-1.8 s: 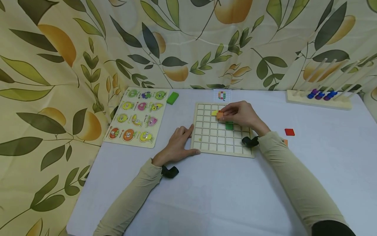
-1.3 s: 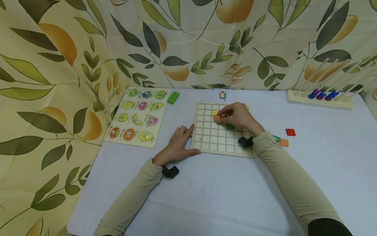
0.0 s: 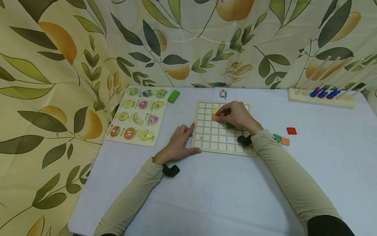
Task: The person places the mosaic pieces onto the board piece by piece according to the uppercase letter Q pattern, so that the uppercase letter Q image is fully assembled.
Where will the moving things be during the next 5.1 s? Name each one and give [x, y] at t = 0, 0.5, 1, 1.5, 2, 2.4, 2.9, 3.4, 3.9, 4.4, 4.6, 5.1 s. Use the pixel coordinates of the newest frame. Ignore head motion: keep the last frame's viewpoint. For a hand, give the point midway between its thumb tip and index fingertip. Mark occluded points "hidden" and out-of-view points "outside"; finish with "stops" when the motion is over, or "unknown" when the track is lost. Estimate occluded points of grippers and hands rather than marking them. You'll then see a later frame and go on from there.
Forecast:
orange square tile: [286, 141] [286, 141] [286, 141] [286, 141] [287, 140] [283, 130] [267, 125] [248, 120] [233, 118] [221, 123] [218, 124] [216, 124]
right hand: [223, 118] [245, 116] [279, 127] [292, 138] [295, 140] [286, 127] [273, 124] [256, 121] [241, 119] [229, 123] [226, 124] [224, 125]

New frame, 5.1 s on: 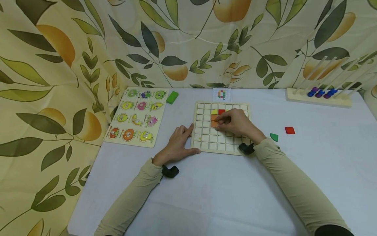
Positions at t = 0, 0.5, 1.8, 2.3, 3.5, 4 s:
green quarter-circle tile: [259, 138] [259, 138] [259, 138] [258, 137] [262, 132] [261, 130]
right hand: [223, 125] [222, 124] [268, 133] [266, 137] [268, 133] [268, 130]

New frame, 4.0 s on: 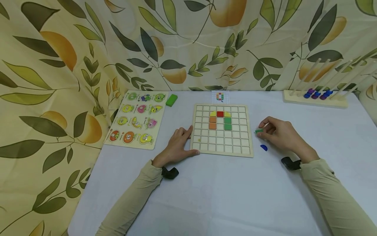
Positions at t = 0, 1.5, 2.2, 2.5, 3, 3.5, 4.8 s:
green quarter-circle tile: [259, 130] [218, 130] [214, 132] stops
right hand: [265, 131] [225, 131] [221, 135] [221, 135] [220, 134] [221, 133] [291, 130]

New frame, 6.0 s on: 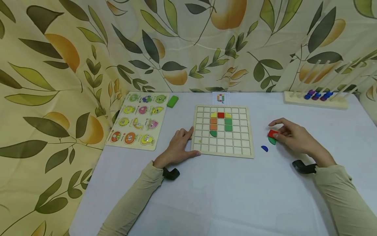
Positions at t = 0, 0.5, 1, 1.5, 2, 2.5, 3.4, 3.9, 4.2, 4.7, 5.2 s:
red square tile: [273, 134] [256, 130] [240, 130] [228, 131] [222, 132] stops
right hand: [277, 131] [263, 131] [248, 131] [236, 132] [230, 134] [229, 135] [242, 132] [270, 134] [275, 140] [274, 137] [275, 141]

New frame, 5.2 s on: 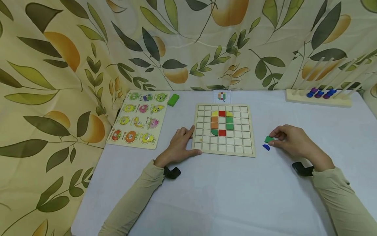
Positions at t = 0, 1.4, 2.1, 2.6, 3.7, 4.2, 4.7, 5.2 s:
green quarter-circle tile: [269, 139] [260, 132] [248, 128] [238, 131] [229, 133] stops
right hand: [276, 140] [268, 133] [254, 129] [244, 132] [236, 133] [238, 132] [263, 134] [271, 145]

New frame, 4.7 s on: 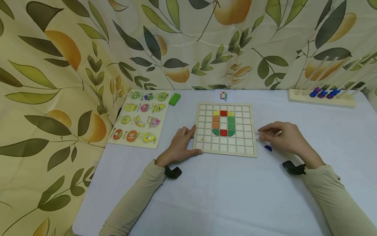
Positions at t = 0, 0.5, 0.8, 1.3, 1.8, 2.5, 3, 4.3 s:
blue semicircle tile: [268, 147] [268, 146] [267, 145] [262, 140] [259, 139] [251, 135] [239, 136] [231, 141]
right hand: [265, 134] [273, 145] [272, 146] [269, 139] [267, 138] [259, 136] [247, 138] [241, 144]

